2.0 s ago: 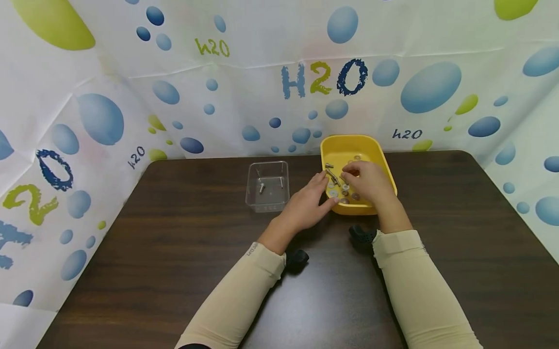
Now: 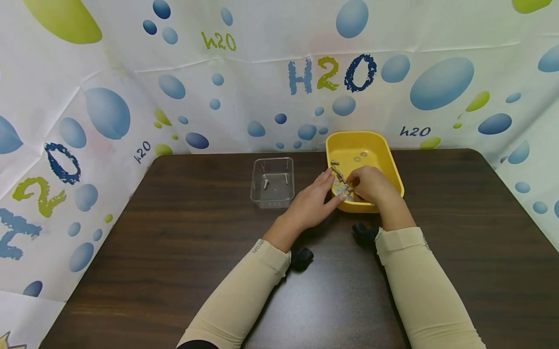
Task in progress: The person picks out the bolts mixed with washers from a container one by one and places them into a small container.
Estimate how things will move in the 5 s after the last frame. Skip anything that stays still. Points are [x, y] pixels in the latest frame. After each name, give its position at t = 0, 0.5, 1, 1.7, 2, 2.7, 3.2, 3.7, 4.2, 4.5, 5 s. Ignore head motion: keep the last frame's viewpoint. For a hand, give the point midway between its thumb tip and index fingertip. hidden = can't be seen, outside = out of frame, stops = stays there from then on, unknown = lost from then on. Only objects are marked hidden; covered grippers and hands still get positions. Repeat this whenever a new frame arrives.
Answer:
silver metal bolt: [349, 185] [348, 186] [348, 180] [348, 174] [348, 173] [343, 173] [341, 170] [334, 165] [307, 171] [291, 181] [278, 193]
right hand: [344, 186] [339, 189] [340, 183] [340, 175] [340, 174] [334, 175] [334, 172] [328, 166] [301, 175] [285, 183] [271, 194]

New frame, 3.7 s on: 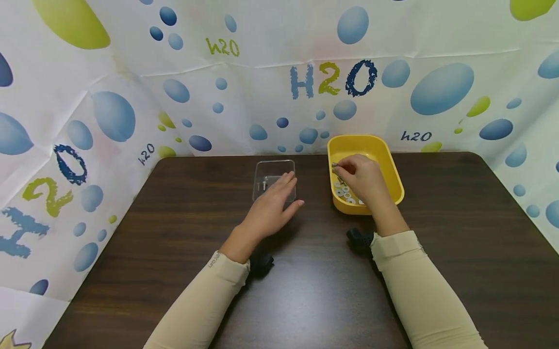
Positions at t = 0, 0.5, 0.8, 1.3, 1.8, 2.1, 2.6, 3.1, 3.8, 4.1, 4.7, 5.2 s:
silver metal bolt: [335, 168] [308, 174] [292, 183] [280, 195] [279, 197] [279, 197] [281, 194] [281, 194] [278, 180] stops
left hand: [293, 190] [275, 188] [267, 185] [258, 186] [253, 185] unknown
right hand: [329, 169] [302, 178] [286, 185] [273, 197] [272, 198] [272, 198] [274, 196] [274, 195] [275, 196] [274, 196] [290, 182] [328, 166]

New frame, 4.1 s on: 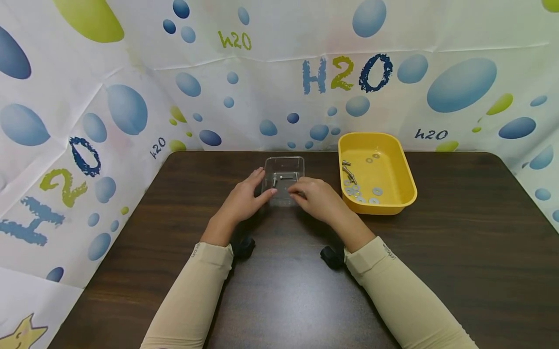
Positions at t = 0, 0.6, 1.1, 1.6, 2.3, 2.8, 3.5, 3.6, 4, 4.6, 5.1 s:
silver metal bolt: [350, 177] [350, 177] [350, 177] [350, 177] [350, 177] [353, 180] [352, 183] [352, 183] [353, 173] [350, 167] [342, 165]
left hand: [264, 179] [275, 177] [304, 178] [337, 185] [344, 186] unknown
right hand: [283, 193] [299, 179] [338, 164] [346, 165] [345, 178] [346, 182] [345, 183] [345, 183] [345, 172] [344, 169] [335, 164]

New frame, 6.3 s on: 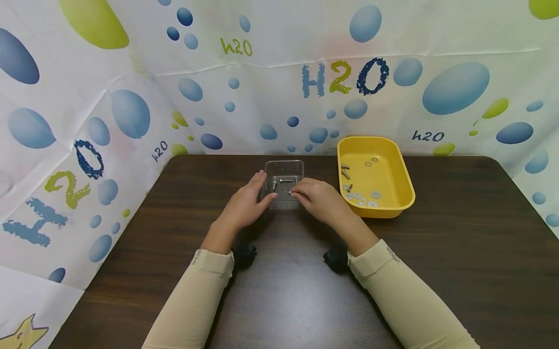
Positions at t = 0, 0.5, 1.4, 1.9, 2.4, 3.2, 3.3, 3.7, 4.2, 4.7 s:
silver metal bolt: [291, 193] [286, 198] [284, 182] stops
right hand: [284, 194] [280, 199] [282, 199] [283, 198] [289, 190] [332, 167] [335, 168] [338, 176] [340, 182] [342, 187]

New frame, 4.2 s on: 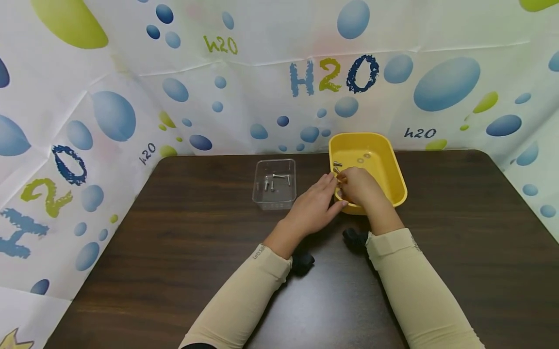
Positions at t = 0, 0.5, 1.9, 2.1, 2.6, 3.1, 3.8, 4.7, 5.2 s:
silver metal bolt: hidden hidden [339, 181] [339, 178] [339, 172] [336, 168] [310, 167] [277, 194] [278, 194]
right hand: [331, 182] [333, 187] [330, 183] [331, 180] [330, 174] [329, 168] [303, 169] [270, 197] [270, 198]

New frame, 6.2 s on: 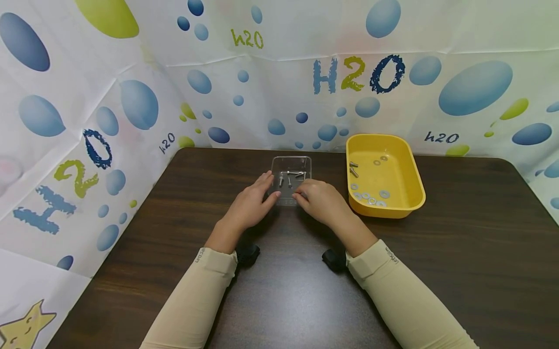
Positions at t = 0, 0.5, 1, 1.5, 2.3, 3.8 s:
right hand: [287, 195] [287, 195] [296, 188] [326, 163] [346, 167] [343, 184]

